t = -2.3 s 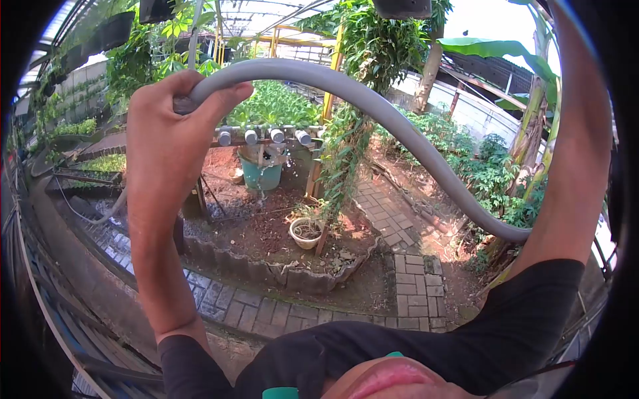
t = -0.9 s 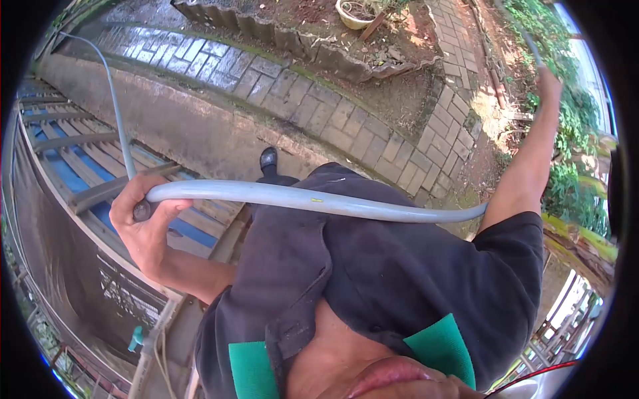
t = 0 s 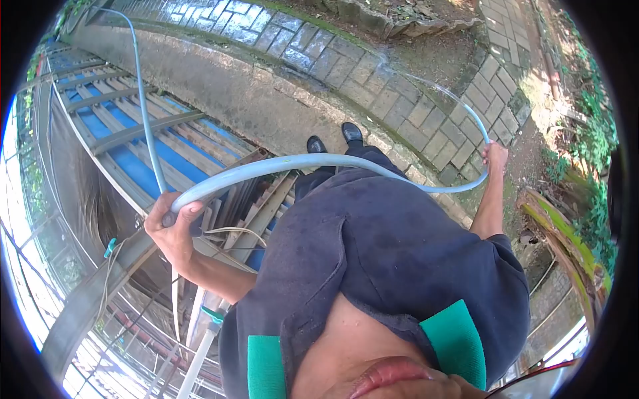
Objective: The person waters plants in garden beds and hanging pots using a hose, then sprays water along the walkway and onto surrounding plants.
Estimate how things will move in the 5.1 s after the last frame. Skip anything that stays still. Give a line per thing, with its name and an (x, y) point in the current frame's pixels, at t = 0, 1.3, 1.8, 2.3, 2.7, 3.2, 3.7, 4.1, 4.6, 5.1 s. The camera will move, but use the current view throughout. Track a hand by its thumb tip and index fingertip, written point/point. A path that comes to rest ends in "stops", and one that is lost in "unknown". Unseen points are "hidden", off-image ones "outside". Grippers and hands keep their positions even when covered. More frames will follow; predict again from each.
grey-blue garden hose: (339, 161) (363, 287) (447, 322) (454, 332) (407, 335) (451, 344) (475, 319) (402, 218) (344, 191) (352, 197)
left hand: (198, 200)/(185, 199) (218, 251)/(209, 245) (208, 247)/(207, 239) (223, 254)/(217, 248) (222, 251)/(213, 243) (221, 240)/(213, 234) (227, 251)/(217, 243) (232, 264)/(221, 257) (231, 259)/(215, 258) (224, 248)/(209, 249)

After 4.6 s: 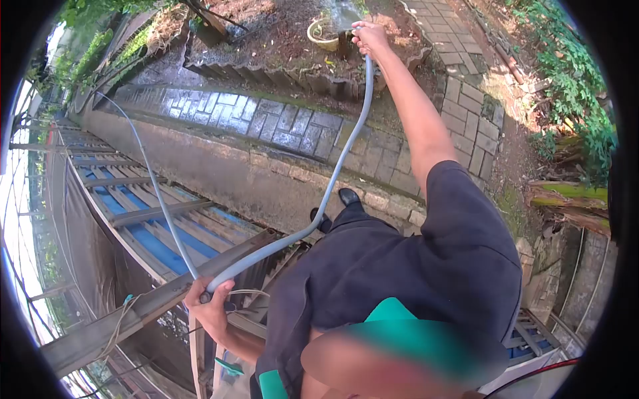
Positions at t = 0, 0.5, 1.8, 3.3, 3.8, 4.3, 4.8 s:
grey-blue garden hose: (319, 214) (304, 192) (219, 4) (418, 326) (408, 306) (358, 269) (317, 238)
left hand: (230, 280)/(218, 285) (223, 268)/(212, 274) outside (396, 370)/(383, 374) (386, 358)/(374, 360) (323, 336)/(321, 342) (280, 293)/(286, 302)
right hand: (352, 31)/(351, 25) outside unknown

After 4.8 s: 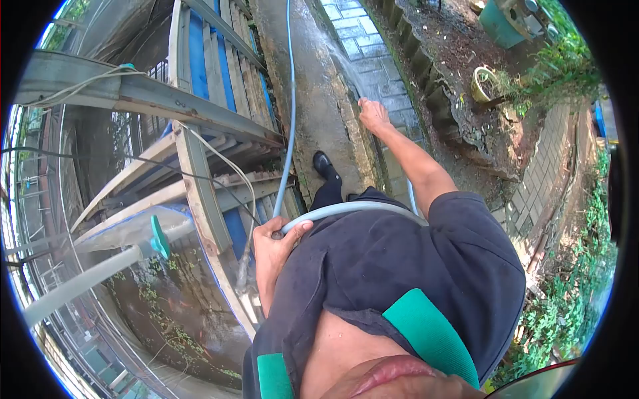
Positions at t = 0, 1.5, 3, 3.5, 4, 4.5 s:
grey-blue garden hose: (364, 205) outside outside outside outside outside
left hand: (309, 225)/(296, 234) outside outside outside outside outside
right hand: (366, 110)/(362, 106) outside outside outside outside outside

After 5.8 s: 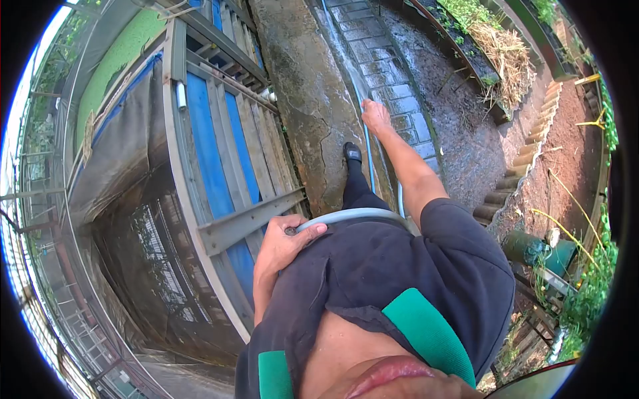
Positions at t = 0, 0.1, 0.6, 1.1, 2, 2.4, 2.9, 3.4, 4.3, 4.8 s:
grey-blue garden hose: (367, 211) (367, 176) (343, 72) (307, 15) outside (294, 33) (330, 61) (392, 95) (393, 93) (390, 90)
left hand: (325, 227)/(310, 238) (325, 171)/(310, 188) (299, 34)/(286, 50) outside outside outside outside (374, 7)/(362, 7) (388, 18)/(376, 15) (375, 14)/(364, 11)
right hand: (368, 109)/(363, 105) (363, 85)/(359, 82) (339, 23)/(334, 21) outside outside (330, 18)/(331, 20) (392, 80)/(392, 82) (488, 196)/(492, 196) (488, 218)/(493, 219) (494, 204)/(498, 201)

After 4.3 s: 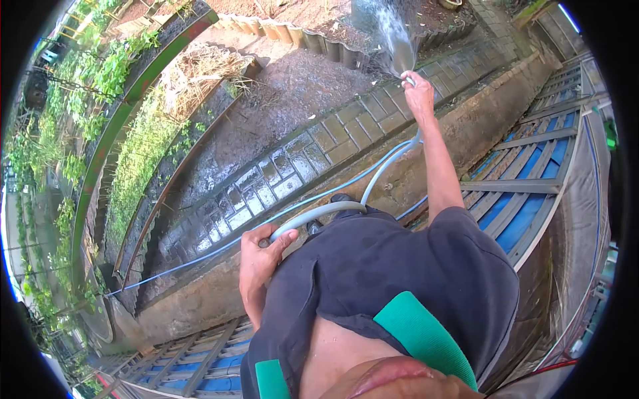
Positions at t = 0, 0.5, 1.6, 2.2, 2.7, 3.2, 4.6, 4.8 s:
grey-blue garden hose: (354, 205) (352, 209) (465, 118) (450, 51) (450, 22) (472, 27) (525, 52) (535, 50)
left hand: (297, 233)/(288, 242) (292, 244)/(284, 253) (459, 94)/(447, 99) (433, 28)/(423, 32) (435, 11)/(432, 18) (488, 31)/(488, 38) (542, 55)/(540, 59) (543, 50)/(542, 53)
right hand: (406, 83)/(404, 76) (393, 79)/(387, 74) (502, 90)/(502, 89) (454, 20)/(452, 19) outside outside (514, 30)/(512, 29) (515, 18)/(513, 17)

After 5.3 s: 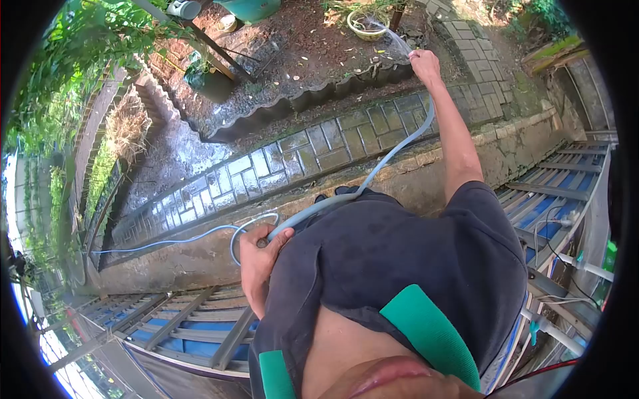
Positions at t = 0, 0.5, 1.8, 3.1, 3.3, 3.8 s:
grey-blue garden hose: (359, 191) (356, 199) (317, 200) (313, 29) (325, 46) (334, 107)
left hand: (290, 231)/(283, 237) (279, 251)/(274, 255) (241, 261)/(241, 265) (280, 108)/(279, 129) (294, 132)/(293, 151) (317, 212)/(316, 226)
right hand: (414, 56)/(409, 54) (404, 55)/(404, 55) outside outside outside outside

